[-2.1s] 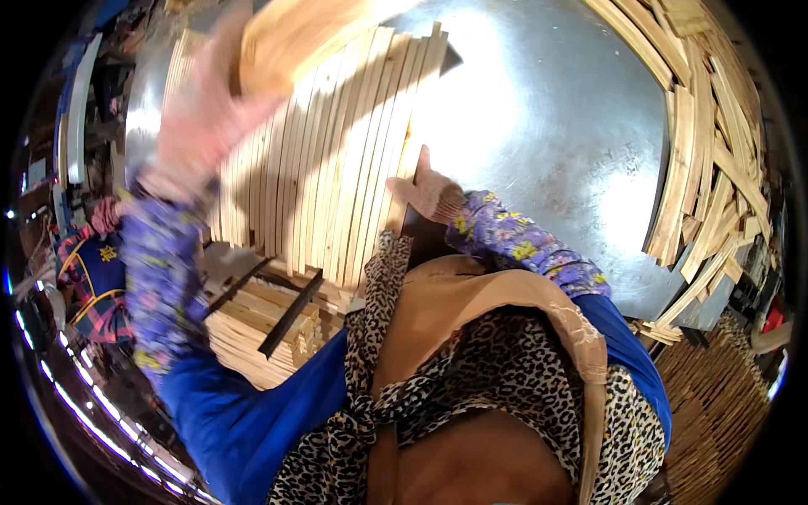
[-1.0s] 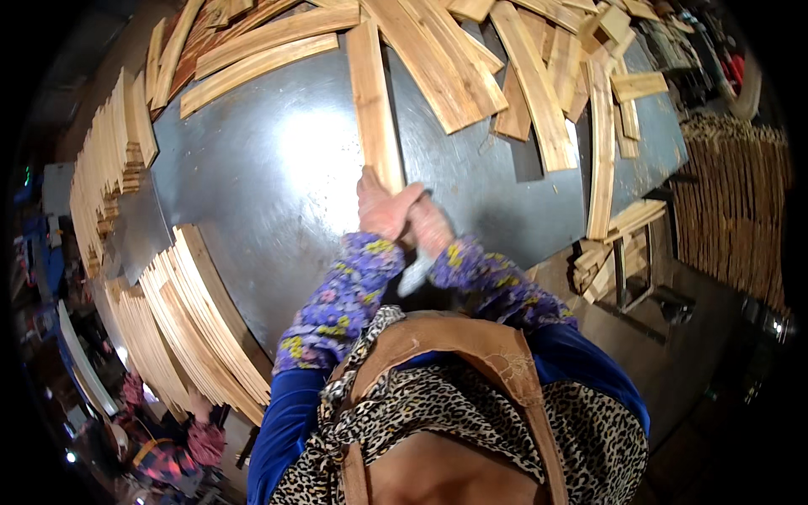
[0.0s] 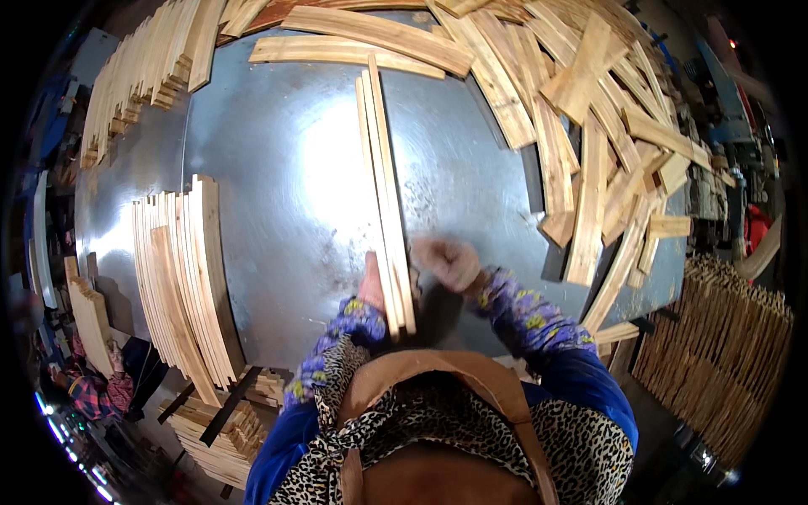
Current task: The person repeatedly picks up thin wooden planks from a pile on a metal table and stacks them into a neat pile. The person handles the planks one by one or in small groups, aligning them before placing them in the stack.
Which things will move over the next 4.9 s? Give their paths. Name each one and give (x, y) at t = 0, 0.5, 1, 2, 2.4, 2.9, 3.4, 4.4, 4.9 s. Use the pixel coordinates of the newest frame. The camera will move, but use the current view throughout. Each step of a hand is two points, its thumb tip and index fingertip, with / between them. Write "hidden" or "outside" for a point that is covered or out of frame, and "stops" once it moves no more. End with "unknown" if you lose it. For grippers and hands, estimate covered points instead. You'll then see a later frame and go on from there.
wooden plank with dark streak: (376, 202) (256, 118) (221, 306) hidden hidden hidden hidden hidden hidden
pale wooden plank: (393, 196) (312, 175) (320, 192) hidden hidden hidden hidden hidden hidden
pair of wooden planks: (364, 45) (323, 50) (349, 196) hidden hidden hidden hidden hidden hidden
golden wooden plank: hidden hidden (538, 130) (538, 130) (441, 153) (388, 158) (386, 207) hidden hidden
grained wooden plank: hidden hidden hidden (554, 113) (512, 107) (587, 119) hidden hidden hidden
pale wooden plank: hidden hidden hidden (477, 62) (477, 62) (461, 56) (419, 207) hidden hidden
knotty wooden plank: hidden hidden hidden hidden hidden hidden hidden (585, 115) (549, 69)
left hand: (367, 244)/(401, 253) (302, 224)/(345, 213) (301, 259)/(322, 241) (289, 307)/(276, 287) (394, 215)/(374, 170) (342, 189)/(369, 194) (379, 223)/(399, 225) (286, 320)/(257, 303) (508, 83)/(480, 51)
right hand: (422, 248)/(416, 226) (380, 91)/(381, 45) (360, 224)/(358, 206) (361, 274)/(362, 250) (549, 126)/(541, 86) (473, 114)/(502, 80) (417, 242)/(413, 234) (412, 239)/(419, 216) (582, 115)/(565, 109)

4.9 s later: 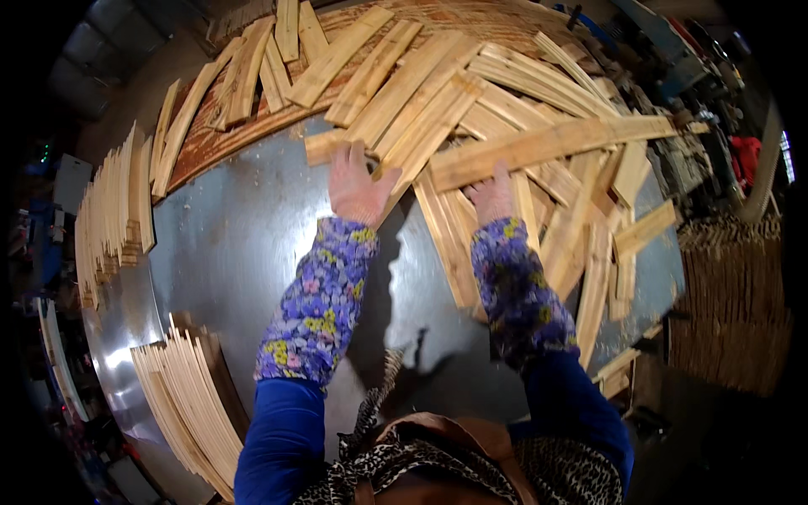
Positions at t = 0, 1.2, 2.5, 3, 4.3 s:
knotty wooden plank: (423, 139) (286, 271) hidden hidden hidden
small bunch of wooden planks: (457, 234) (363, 343) (348, 387) (317, 378) (257, 390)
left hand: (391, 171)/(355, 147) (288, 366)/(294, 370) (217, 462)/(205, 452) (336, 429)/(319, 391) (196, 407)/(197, 405)
right hand: (499, 159)/(485, 156) (393, 360)/(391, 359) (335, 414)/(343, 398) (323, 383)/(325, 364) (264, 413)/(272, 392)

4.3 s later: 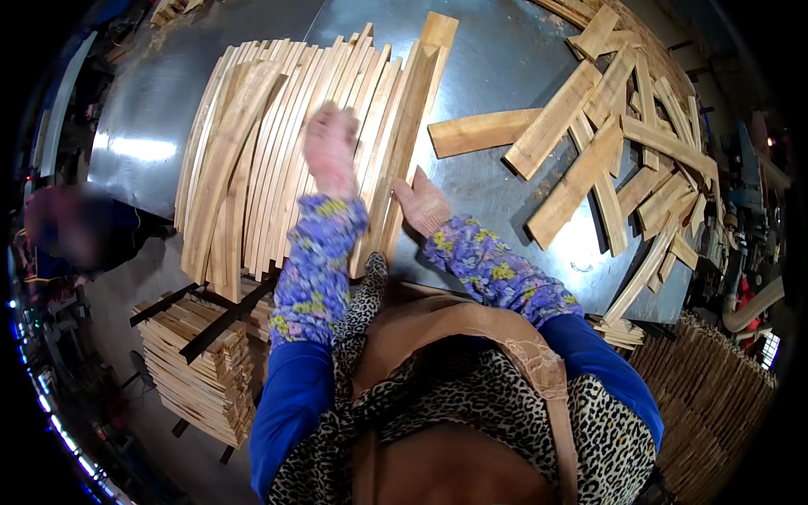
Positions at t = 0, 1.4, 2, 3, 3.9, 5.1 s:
brownish wooden plank: (490, 131) (401, 94) outside outside hidden hidden
tan wooden plank: (553, 119) (573, 116) (586, 110) (560, 172) outside hidden
streaked wooden plank: hidden hidden hidden (476, 149) (458, 160) (423, 149)
thin wooden plank: hidden hidden hidden (615, 175) (602, 154) (500, 162)
left hand: (350, 116)/(346, 117) (411, 152)/(401, 131) outside (480, 198)/(465, 188) outside (418, 183)/(431, 178)
right hand: (394, 185)/(404, 172) (578, 195)/(598, 171) (605, 197)/(607, 191) (560, 221)/(531, 216) (574, 203)/(600, 180) (489, 168)/(467, 168)

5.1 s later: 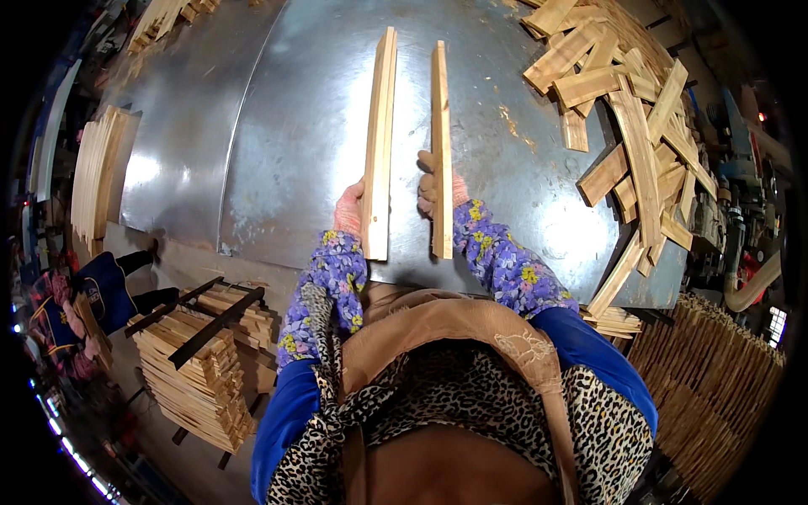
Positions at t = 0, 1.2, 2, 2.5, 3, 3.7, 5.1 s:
streaked wooden plank: (379, 145) (319, 150) stops
small bunch of wooden planks: hidden (557, 10) (495, 113) (479, 125) (472, 139) (368, 135) (382, 83)
pale wooden plank: hidden (584, 96) (548, 114) (545, 117) (483, 157) (389, 119) hidden
long light wooden plank: hidden hidden hidden hidden hidden (330, 73) outside
left hand: (367, 180)/(384, 174) (549, 42)/(535, 14) (463, 176)/(466, 174) (437, 184)/(451, 182) (451, 233)/(453, 201) (333, 172)/(341, 150) outside
right hand: (441, 158)/(419, 160) (585, 89)/(582, 92) (530, 182)/(551, 168) (545, 187)/(563, 170) (489, 171)/(466, 172) (362, 213)/(384, 168) (498, 213)/(521, 194)

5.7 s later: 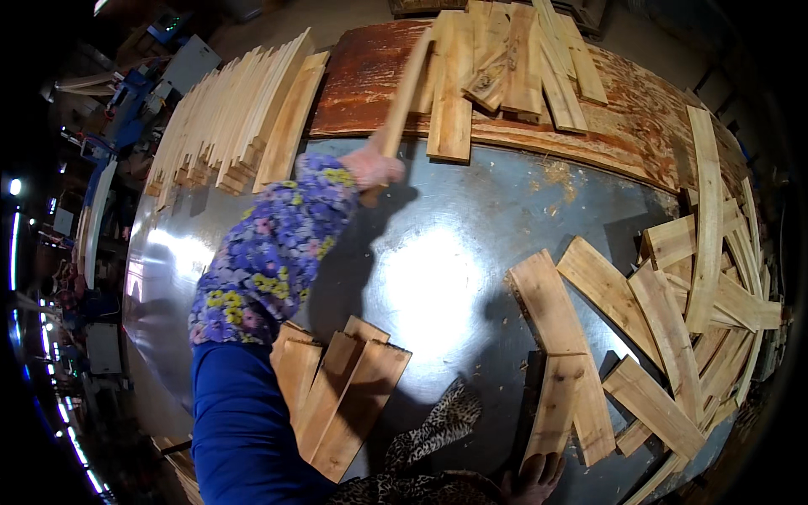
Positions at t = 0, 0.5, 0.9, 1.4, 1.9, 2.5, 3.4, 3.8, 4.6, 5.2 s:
small bunch of wooden planks: (351, 398) (351, 398) (351, 398) (351, 398) (354, 394) (300, 372) (296, 399) stops
long light wooden plank: (401, 107) (559, 113) (519, 112) (280, 93) (288, 125) (288, 125) (288, 125) (288, 125) (288, 125) hidden
knotty brown wooden plank: (555, 410) (555, 410) (555, 410) (540, 406) (481, 374) (317, 385) (310, 419) stops
wide tan wooden plank: (562, 341) (562, 341) (562, 341) (562, 341) (562, 341) (562, 341) (409, 359) (393, 348) (454, 343) (384, 388)
short wooden plank: hidden hidden hidden (571, 189) (571, 189) (571, 189) (569, 163) (540, 197) (666, 249) (666, 249)
knotty pale wooden plank: hidden hidden hidden (564, 315) (564, 315) (564, 315) (564, 315) (564, 315) (539, 444) (545, 451)
loose bunch of wooden planks: (505, 66) (619, 90) (662, 89) (662, 89) (662, 89) (662, 89) (662, 89) (662, 89) hidden hidden
left hand: (395, 175)/(392, 135) (566, 193)/(555, 151) (497, 196)/(479, 149) (297, 159)/(271, 135) (341, 422)/(310, 392) (307, 445)/(278, 421) (394, 431)/(399, 415) (389, 401)/(387, 386) (440, 402)/(441, 392) (363, 440)/(359, 426)
right hand: (508, 472)/(538, 456) (507, 474)/(537, 459) (507, 470)/(539, 453) (511, 464)/(529, 458) (477, 454)/(499, 422) (314, 455)/(318, 419) (536, 159)/(555, 124) (564, 182)/(576, 186) (576, 457)/(600, 413) (349, 454)/(390, 429)

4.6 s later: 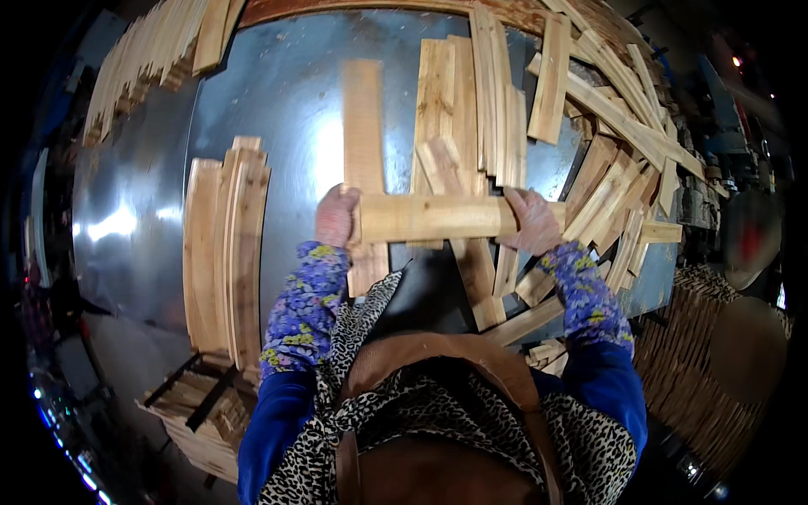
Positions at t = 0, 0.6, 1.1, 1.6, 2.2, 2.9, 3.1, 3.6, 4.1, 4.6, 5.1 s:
small bunch of wooden planks: (237, 246) (237, 246) (249, 235) (277, 237) (237, 254) hidden hidden hidden hidden hidden hidden
wide tan wooden plank: (364, 164) (300, 241) (277, 249) (295, 237) (240, 262) hidden hidden hidden hidden hidden hidden
knotty pale wooden plank: (454, 217) (465, 230) (465, 230) (465, 230) (465, 230) (465, 230) (468, 256) (437, 286) (201, 259) (187, 257) (187, 257)
narrow brown wooden plank: (520, 323) (520, 323) (520, 323) (520, 323) (520, 323) (557, 315) (564, 309) (533, 373) hidden hidden hidden
long pale wooden plank: (594, 293) (594, 293) (594, 293) (594, 293) (594, 293) (594, 293) (594, 293) (621, 265) (572, 323) (346, 231) hidden
golden wooden plank: hidden hidden hidden hidden hidden hidden hidden hidden hidden (309, 239) (201, 242)
left hand: (355, 190)/(356, 189) (300, 263)/(295, 256) (228, 278)/(232, 287) (264, 289)/(259, 279) (199, 289)/(197, 278) (348, 261)/(343, 227) (438, 264)/(476, 237) (429, 294)/(446, 263) (231, 274)/(212, 257) (306, 256)/(325, 238) (198, 265)/(214, 227)
right hand: (500, 239)/(505, 188) (288, 271)/(322, 249) (256, 283)/(287, 252) (271, 274)/(302, 244) (224, 287)/(249, 256) (515, 308)/(547, 314) (504, 339)/(536, 327) (580, 306)/(609, 304) (532, 343)/(555, 328) (335, 266)/(344, 232) (246, 259)/(245, 264)

